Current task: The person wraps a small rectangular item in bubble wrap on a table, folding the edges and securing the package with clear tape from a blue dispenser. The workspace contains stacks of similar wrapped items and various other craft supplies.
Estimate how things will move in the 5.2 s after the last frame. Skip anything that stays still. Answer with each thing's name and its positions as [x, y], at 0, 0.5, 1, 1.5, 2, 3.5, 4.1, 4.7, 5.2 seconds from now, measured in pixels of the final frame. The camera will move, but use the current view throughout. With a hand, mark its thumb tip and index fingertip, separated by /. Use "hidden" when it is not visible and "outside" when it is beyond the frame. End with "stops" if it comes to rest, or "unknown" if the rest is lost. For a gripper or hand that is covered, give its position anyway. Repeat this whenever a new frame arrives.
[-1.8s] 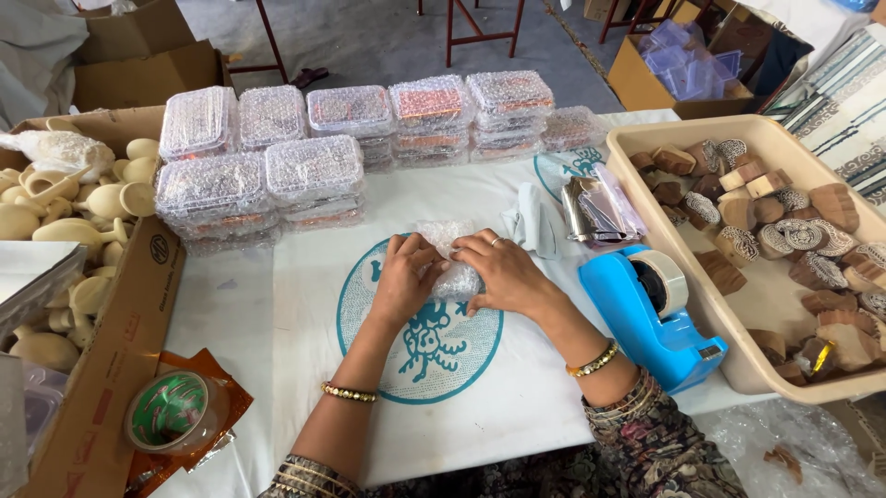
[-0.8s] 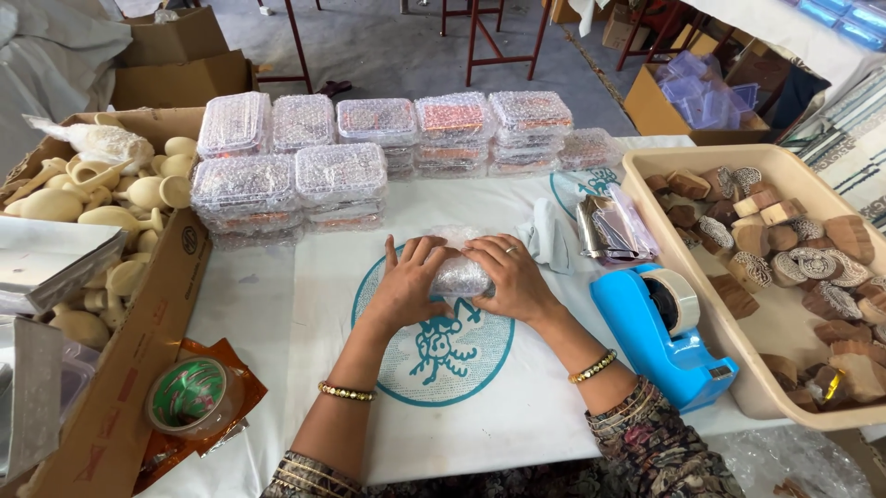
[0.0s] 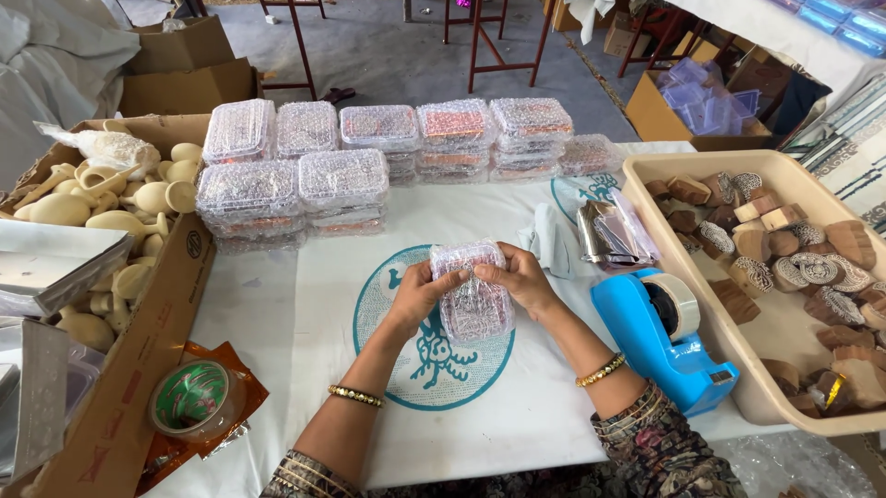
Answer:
bubble-wrapped clear plastic box: [472, 292] [470, 291] [470, 287] [473, 291] [472, 295] [471, 309] [472, 313] [473, 311] [466, 296]
left hand: [466, 275]/[466, 270] [457, 261]/[455, 266] [461, 263]/[456, 262] [470, 272]/[465, 266] [466, 270]/[458, 266] [466, 282]/[455, 273] [466, 291]/[452, 269] [469, 293]/[458, 270] [466, 298]/[442, 258]
right hand: [479, 271]/[474, 259] [477, 272]/[476, 262] [478, 269]/[476, 262] [476, 269]/[474, 262] [476, 276]/[474, 267] [468, 289]/[469, 265] [469, 293]/[470, 268] [471, 289]/[471, 264] [480, 288]/[486, 242]

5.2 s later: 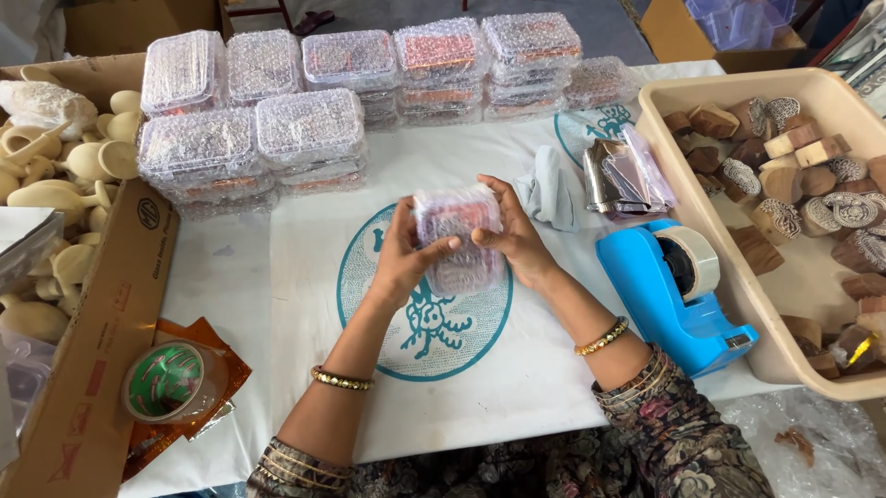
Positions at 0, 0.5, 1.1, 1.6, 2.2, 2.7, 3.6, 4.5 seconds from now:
bubble-wrapped clear plastic box: [460, 241] [446, 231] [442, 214] [436, 205] [448, 217] [459, 221] [462, 224] [461, 237]
left hand: [460, 243]/[433, 201] [445, 225]/[420, 194] [455, 234]/[404, 189] [454, 230]/[394, 189] [389, 201]/[394, 196] [423, 216]/[436, 206] [432, 220]/[429, 207] [442, 225]/[434, 211]
right hand: [474, 232]/[479, 181] [455, 249]/[458, 215] [457, 237]/[461, 213] [458, 237]/[472, 186] [465, 240]/[466, 205] [488, 202]/[482, 201] [481, 217]/[487, 179] [477, 214]/[483, 204]

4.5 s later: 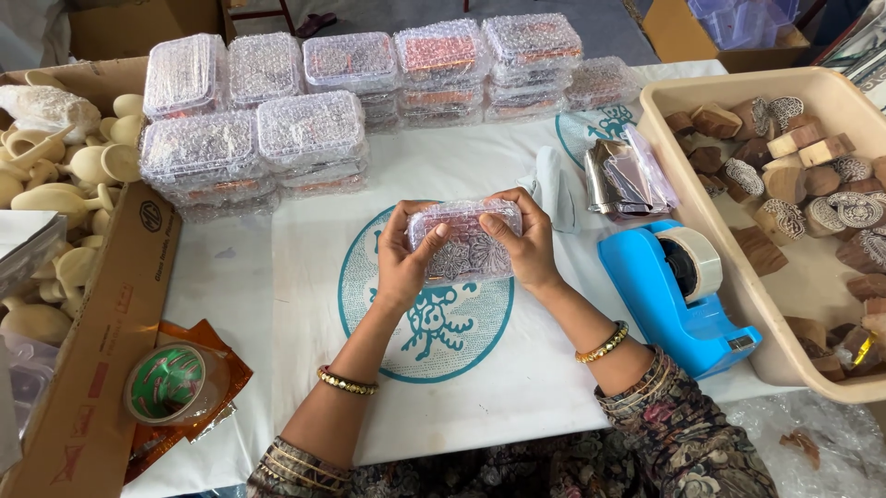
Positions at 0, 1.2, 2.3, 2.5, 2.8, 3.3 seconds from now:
left hand: [446, 227]/[438, 213] [447, 226]/[437, 211] [449, 230]/[438, 216] [463, 249]/[443, 215] [464, 265]/[452, 223] [455, 245]/[444, 205]
right hand: [481, 216]/[487, 206] [480, 214]/[480, 208] [487, 210]/[488, 212] [480, 252]/[482, 190] [478, 263]/[479, 210] [474, 250]/[476, 214]

